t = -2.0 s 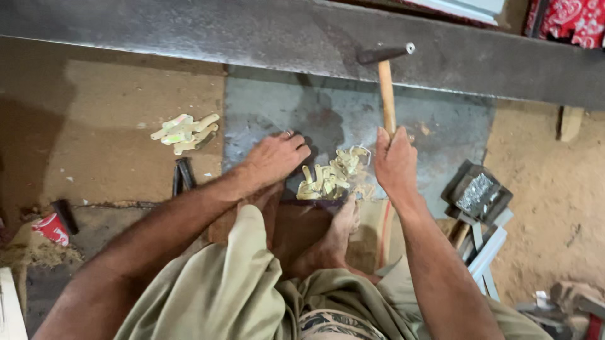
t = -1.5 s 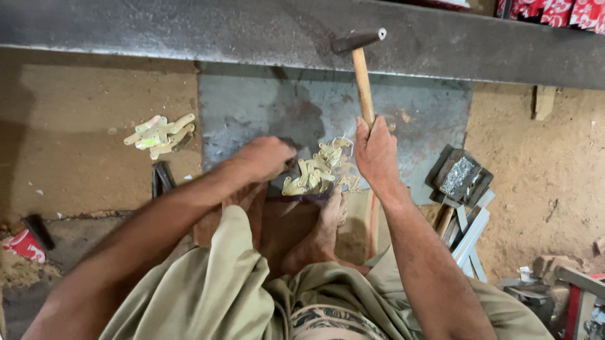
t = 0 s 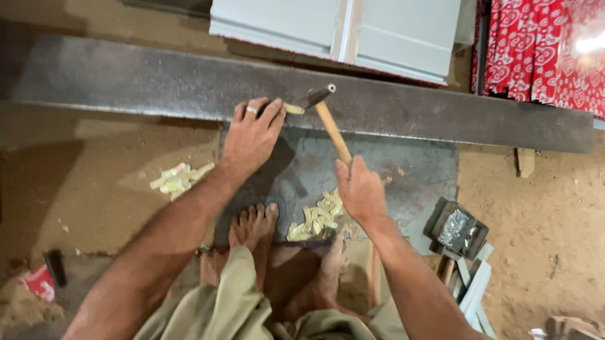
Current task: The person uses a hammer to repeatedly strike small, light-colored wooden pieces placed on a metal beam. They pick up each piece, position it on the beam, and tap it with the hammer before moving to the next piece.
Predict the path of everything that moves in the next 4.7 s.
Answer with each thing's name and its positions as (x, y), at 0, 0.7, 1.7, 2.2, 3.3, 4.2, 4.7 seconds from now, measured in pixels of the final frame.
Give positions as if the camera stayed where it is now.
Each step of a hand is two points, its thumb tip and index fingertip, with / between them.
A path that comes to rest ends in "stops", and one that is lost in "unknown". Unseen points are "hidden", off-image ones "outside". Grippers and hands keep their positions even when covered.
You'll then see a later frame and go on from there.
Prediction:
hammer with wooden handle: (331, 127) (335, 132) (327, 116) (330, 107) (374, 135) (371, 135) (366, 106)
small curved pale gold strip: (288, 108) (290, 107) (284, 97) (284, 97) (254, 129) hidden hidden
left hand: (273, 128)/(280, 106) (275, 124)/(281, 107) (282, 95)/(278, 91) (281, 93)/(277, 90) (246, 127)/(246, 120) (304, 194)/(307, 188) (277, 100)/(269, 98)
right hand: (338, 164)/(349, 171) (342, 164)/(355, 171) (335, 154)/(341, 165) (338, 149)/(349, 158) (372, 169)/(381, 178) (368, 169)/(377, 179) (360, 155)/(366, 156)

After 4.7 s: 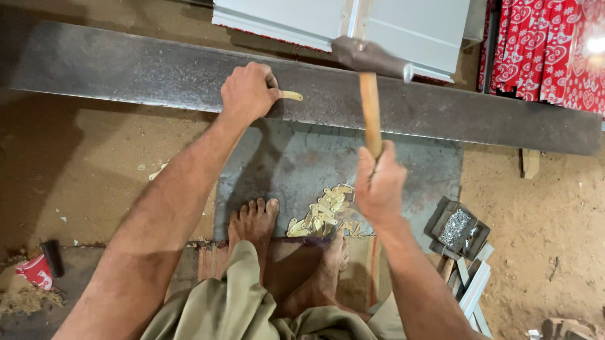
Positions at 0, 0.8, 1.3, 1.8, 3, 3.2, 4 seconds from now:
hammer with wooden handle: (371, 102) (380, 99) (329, 119) (353, 136) (349, 189) (386, 219) (391, 213)
left hand: (279, 94)/(272, 91) (278, 92)/(272, 89) (283, 92)/(273, 87) (292, 88)/(292, 81) unknown
right hand: (363, 152)/(369, 153) (362, 146)/(363, 152) (338, 153)/(352, 161) (357, 168)/(365, 178) (362, 223)/(370, 227) (405, 257)/(403, 255) (400, 238)/(409, 248)

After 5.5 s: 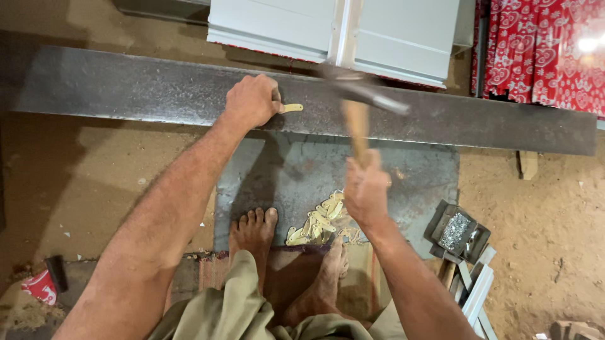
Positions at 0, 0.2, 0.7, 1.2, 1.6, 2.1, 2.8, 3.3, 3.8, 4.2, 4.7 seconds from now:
hammer with wooden handle: (357, 123) (350, 105) (386, 100) (359, 143) (360, 119) (366, 90) (366, 104) (450, 101) (383, 211) (371, 220) (376, 209)
small curved pale gold strip: (288, 108) (289, 108) (288, 108) (300, 105) (289, 104) (290, 104) (289, 104) (221, 165) hidden hidden hidden
left hand: (282, 110)/(275, 105) (281, 109)/(276, 102) (279, 107)/(277, 104) (299, 105)/(295, 96) (284, 101)/(279, 96) (284, 102)/(279, 97) (286, 102)/(282, 94) (219, 166)/(219, 159) (283, 228)/(290, 223) (281, 232)/(285, 226) (290, 229)/(290, 224)
right hand: (350, 153)/(358, 156) (354, 147)/(363, 155) (359, 148)/(366, 153) (360, 175)/(371, 181) (364, 163)/(369, 172) (357, 145)/(361, 152) (369, 145)/(371, 156) (416, 105)/(419, 102) (397, 252)/(408, 259) (384, 259)/(397, 265) (381, 248)/(388, 250)

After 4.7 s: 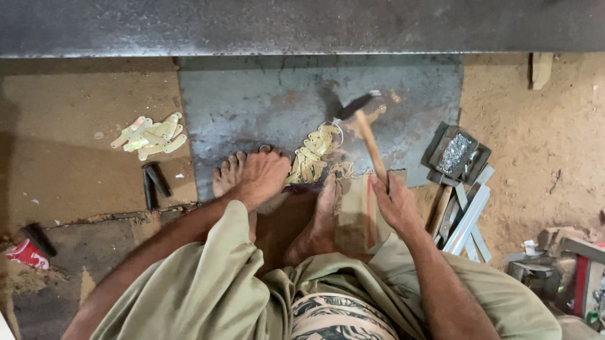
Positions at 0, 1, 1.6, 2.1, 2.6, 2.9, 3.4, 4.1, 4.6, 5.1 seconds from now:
hammer with wooden handle: (370, 140) (361, 135) (317, 49) (319, 45) (346, 22) (340, 57) (345, 64) (381, 26) (333, 52) (366, 55)
small curved pale gold strip: hidden (264, 50) (260, 29) (261, 29) (260, 27) (260, 25) (259, 20) (258, 22) (257, 22) (229, 76)
left hand: (279, 171)/(278, 165) (258, 61)/(264, 57) (253, 30)/(239, 25) (253, 28)/(239, 24) (251, 27)/(239, 24) (259, 25)/(251, 14) (251, 9)/(249, 4) (250, 17)/(244, 13) (249, 16)/(242, 10) (226, 77)/(217, 72)
right hand: (376, 179)/(383, 181) (372, 173)/(381, 173) (337, 102)/(349, 107) (336, 100)/(347, 109) (344, 94)/(353, 99) (349, 108)/(361, 112) (354, 109)/(366, 115) (352, 85)/(352, 89) (336, 97)/(343, 106) (364, 103)/(374, 111)

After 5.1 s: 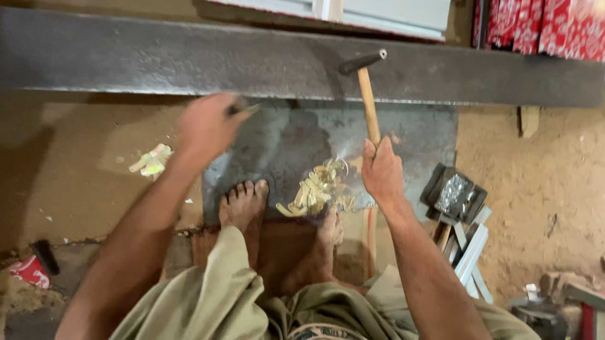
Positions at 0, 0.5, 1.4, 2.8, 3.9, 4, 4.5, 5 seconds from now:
hammer with wooden handle: (369, 101) (368, 101) (363, 74) (351, 107) (377, 52) (363, 91) (322, 95) (405, 198)
small curved pale gold strip: hidden hidden (269, 69) (283, 71) (268, 67) (269, 67) (269, 67) (229, 99)
left hand: (243, 114)/(235, 109) (277, 206)/(278, 202) (257, 90)/(260, 68) (276, 68)/(277, 63) (264, 63)/(260, 60) (264, 62)/(260, 59) (262, 62)/(259, 55) (229, 105)/(218, 99)
right hand: (366, 143)/(376, 150) (364, 143)/(375, 151) (362, 138)/(371, 146) (356, 150)/(368, 154) (359, 128)/(364, 131) (341, 130)/(347, 133) (336, 135)/(346, 139) (417, 222)/(433, 233)

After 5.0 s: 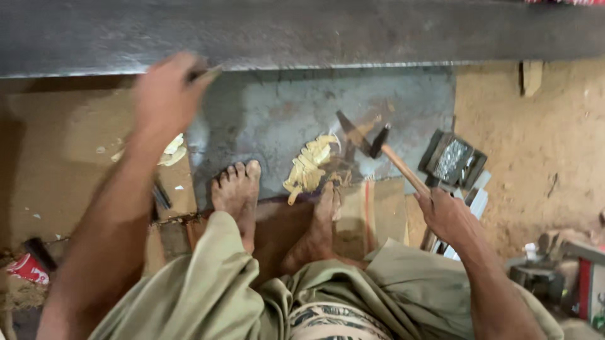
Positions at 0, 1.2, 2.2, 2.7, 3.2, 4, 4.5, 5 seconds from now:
hammer with wooden handle: (403, 168) (370, 104) (374, 13) (341, 80) (350, 42) (333, 2) (361, 64) (401, 173)
small curved pale gold strip: hidden (257, 40) (259, 39) (260, 37) (261, 34) (261, 35) (262, 35) (158, 146)
left hand: (208, 83)/(196, 77) (251, 35)/(247, 29) (251, 38)/(242, 35) (271, 47)/(266, 31) (248, 31)/(248, 27) (249, 32)/(248, 28) (255, 36)/(254, 27) (160, 146)/(153, 139)
right hand: (415, 192)/(431, 202) (377, 144)/(390, 152) (352, 83)/(356, 85) (343, 117)/(357, 123) (352, 95)/(359, 107) (338, 66)/(347, 79) (362, 118)/(375, 117) (412, 194)/(429, 203)

